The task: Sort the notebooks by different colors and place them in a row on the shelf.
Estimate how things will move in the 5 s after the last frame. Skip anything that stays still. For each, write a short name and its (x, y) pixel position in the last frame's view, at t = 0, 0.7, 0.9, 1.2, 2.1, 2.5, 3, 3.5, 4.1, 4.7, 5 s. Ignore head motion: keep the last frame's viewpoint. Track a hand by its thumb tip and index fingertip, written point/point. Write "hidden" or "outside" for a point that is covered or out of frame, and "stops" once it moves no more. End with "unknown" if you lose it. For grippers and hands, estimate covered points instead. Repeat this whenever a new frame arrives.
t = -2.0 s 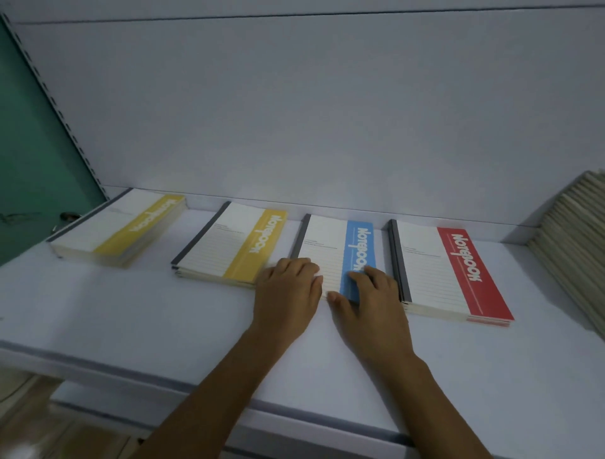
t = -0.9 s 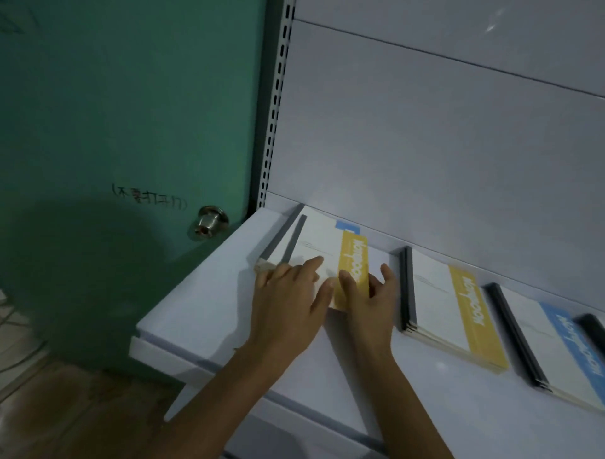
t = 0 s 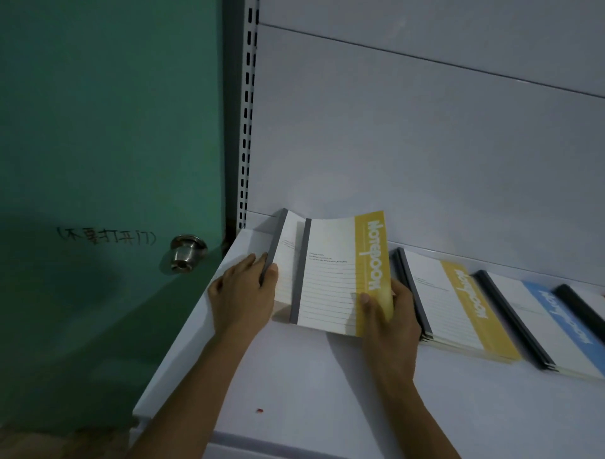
white notebook with yellow stripe: (342, 274) (351, 282) (356, 280) (444, 259) (454, 304) stops
white notebook with blue stripe: (286, 256) (284, 259) (290, 251) (315, 234) (405, 275) (523, 292) (564, 323) (551, 323) (551, 323) (544, 320) (544, 320)
left hand: (268, 262)/(265, 251) (257, 262)/(255, 256) (258, 259)/(252, 246) (263, 248)/(264, 237) (348, 275)/(357, 273) (474, 297)/(483, 295) (587, 364)/(560, 337) (584, 379)/(543, 350) (571, 376)/(550, 348) (599, 372)/(589, 359) (403, 324)/(385, 299)
right hand: (366, 294)/(382, 279) (377, 298)/(389, 282) (384, 298)/(395, 283) (475, 279)/(492, 268) (486, 315)/(485, 309) outside/(592, 314) (585, 343)/(592, 322) (581, 347)/(576, 330) (584, 342)/(577, 326) (587, 329)/(585, 313) (436, 317)/(431, 299)

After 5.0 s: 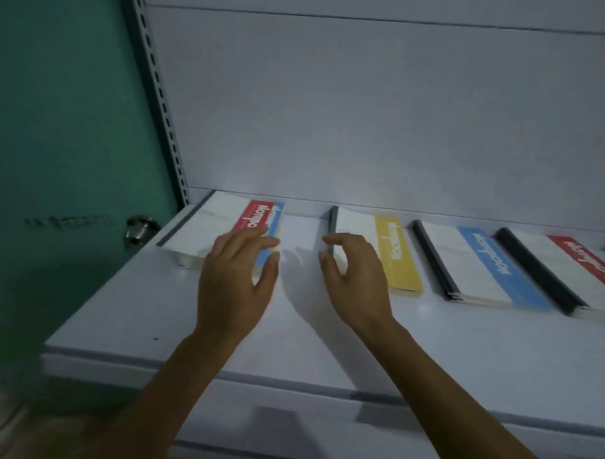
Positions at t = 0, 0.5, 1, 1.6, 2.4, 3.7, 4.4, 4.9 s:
white notebook with red stripe: (217, 223) (232, 229) (253, 235) (255, 254) (311, 332) (254, 262) outside outside
white notebook with blue stripe: (274, 220) (274, 220) (274, 220) (200, 234) (219, 259) (195, 215) (461, 284) (491, 235)
left hand: (277, 257)/(270, 240) (192, 237)/(186, 233) (183, 231)/(199, 226) (165, 249)/(162, 270) (145, 285)/(166, 290) (138, 232)/(130, 218) (406, 390)/(382, 380) (494, 271)/(496, 252)
right hand: (321, 253)/(322, 238) (233, 238)/(254, 243) (262, 242)/(277, 234) (273, 262)/(282, 249) (360, 350)/(367, 336) (285, 274)/(296, 263) outside outside

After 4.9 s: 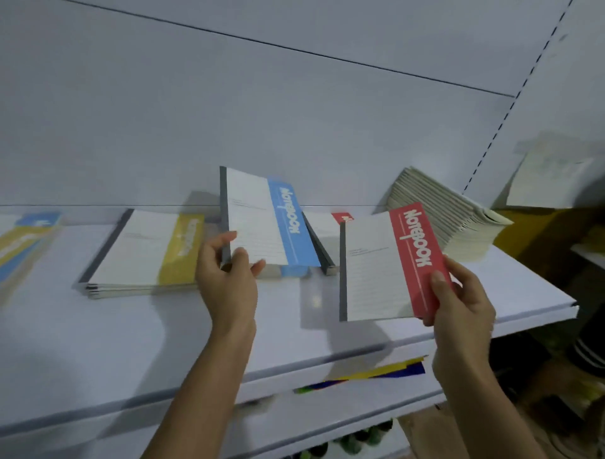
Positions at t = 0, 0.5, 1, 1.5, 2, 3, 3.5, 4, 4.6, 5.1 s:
white notebook with red stripe: (392, 265) (342, 241) (344, 237) (345, 238) (342, 238) stops
white notebook with blue stripe: (265, 220) (267, 250) (276, 244) (271, 244) (271, 243) (259, 236) stops
white notebook with yellow stripe: (14, 241) (14, 241) (14, 241) (14, 241) (14, 241) (14, 241) (14, 241) (26, 260) (7, 278) outside
white notebook with blue stripe: (33, 223) (33, 223) (33, 223) (33, 223) (33, 223) (33, 223) (33, 223) (33, 223) outside outside
left hand: (237, 252)/(233, 235) (233, 282)/(245, 264) (304, 278)/(288, 266) (309, 272)/(282, 265) (310, 273)/(278, 261) outside outside outside outside outside
right hand: (440, 266)/(443, 256) (375, 238)/(378, 228) (365, 252)/(365, 238) (361, 261)/(359, 235) (355, 260)/(357, 237) outside outside (18, 260)/(59, 232) outside/(37, 290) outside

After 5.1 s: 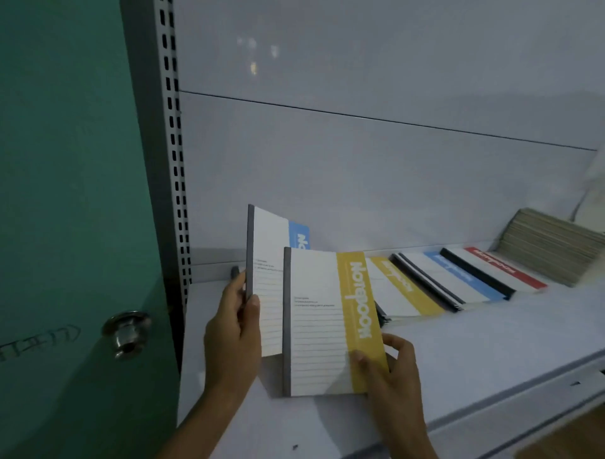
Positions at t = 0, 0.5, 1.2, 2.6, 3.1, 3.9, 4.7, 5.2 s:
white notebook with yellow stripe: (333, 322) (511, 347) (401, 296) (401, 287) stops
white notebook with blue stripe: (274, 270) (397, 305) (360, 243) (443, 280) stops
white notebook with red stripe: hidden (262, 301) (262, 301) (262, 301) (262, 301) (262, 301) (305, 296) (330, 298)
white notebook with red stripe: hidden hidden hidden hidden hidden hidden (258, 304) (249, 286)
left hand: (255, 294)/(251, 268) (386, 329)/(395, 307) (340, 256)/(346, 244) (452, 277)/(433, 274) (450, 276)/(438, 270) (256, 310)/(234, 303) (250, 320)/(237, 322) (219, 318)/(219, 304)
right hand: (354, 351)/(374, 339) (547, 378)/(564, 367) (416, 288)/(420, 276) (471, 284)/(465, 272) (476, 283)/(466, 273) (320, 306)/(316, 293) (331, 300)/(337, 290) (355, 305)/(361, 293)

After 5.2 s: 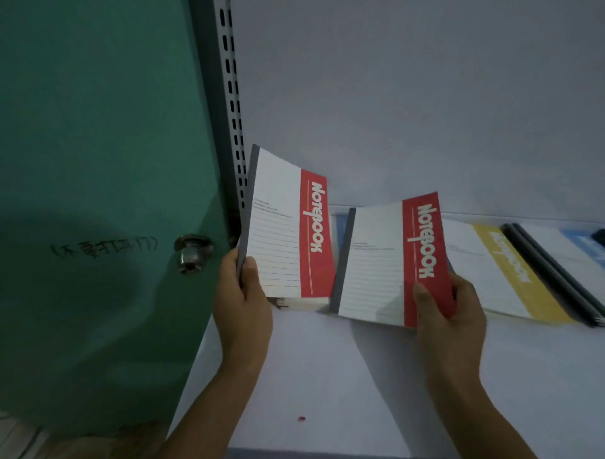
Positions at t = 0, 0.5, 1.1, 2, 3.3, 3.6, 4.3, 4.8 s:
white notebook with red stripe: (392, 263) (454, 285) outside outside outside outside outside outside
white notebook with red stripe: (288, 230) (386, 252) outside hidden hidden hidden hidden hidden
left hand: (250, 258)/(254, 244) (366, 314)/(390, 307) outside outside outside outside outside outside
right hand: (421, 280)/(434, 267) (521, 341)/(536, 330) outside outside outside outside outside outside

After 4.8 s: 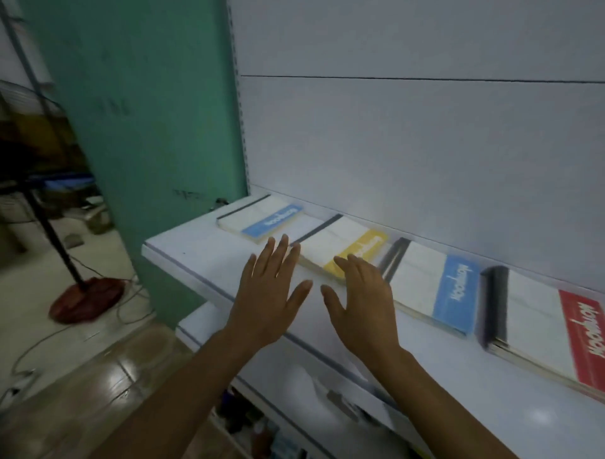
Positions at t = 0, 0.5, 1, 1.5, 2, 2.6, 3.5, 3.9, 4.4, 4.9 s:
white notebook with blue stripe: (260, 215) (260, 215) (260, 215) (266, 221) (267, 219) (252, 227) (400, 425) (413, 282) (445, 285) (444, 306)
white notebook with red stripe: hidden hidden hidden hidden (242, 207) (213, 184) (300, 246) (348, 224) (397, 221) (473, 246)
left hand: (307, 278)/(294, 238) (178, 246)/(178, 219) (205, 229)/(208, 209) (231, 211)/(237, 212) (227, 210)/(233, 213) (194, 192)/(200, 189) (255, 254)/(272, 252) (305, 236)/(318, 236) (357, 230)/(368, 229) (414, 252)/(426, 254)
right hand: (323, 284)/(336, 258) (218, 240)/(225, 233) (246, 224)/(268, 226) (249, 229)/(272, 220) (247, 240)/(265, 233) (242, 252)/(256, 243) outside (430, 327)/(467, 320) (453, 309)/(488, 294) (490, 298)/(507, 284)

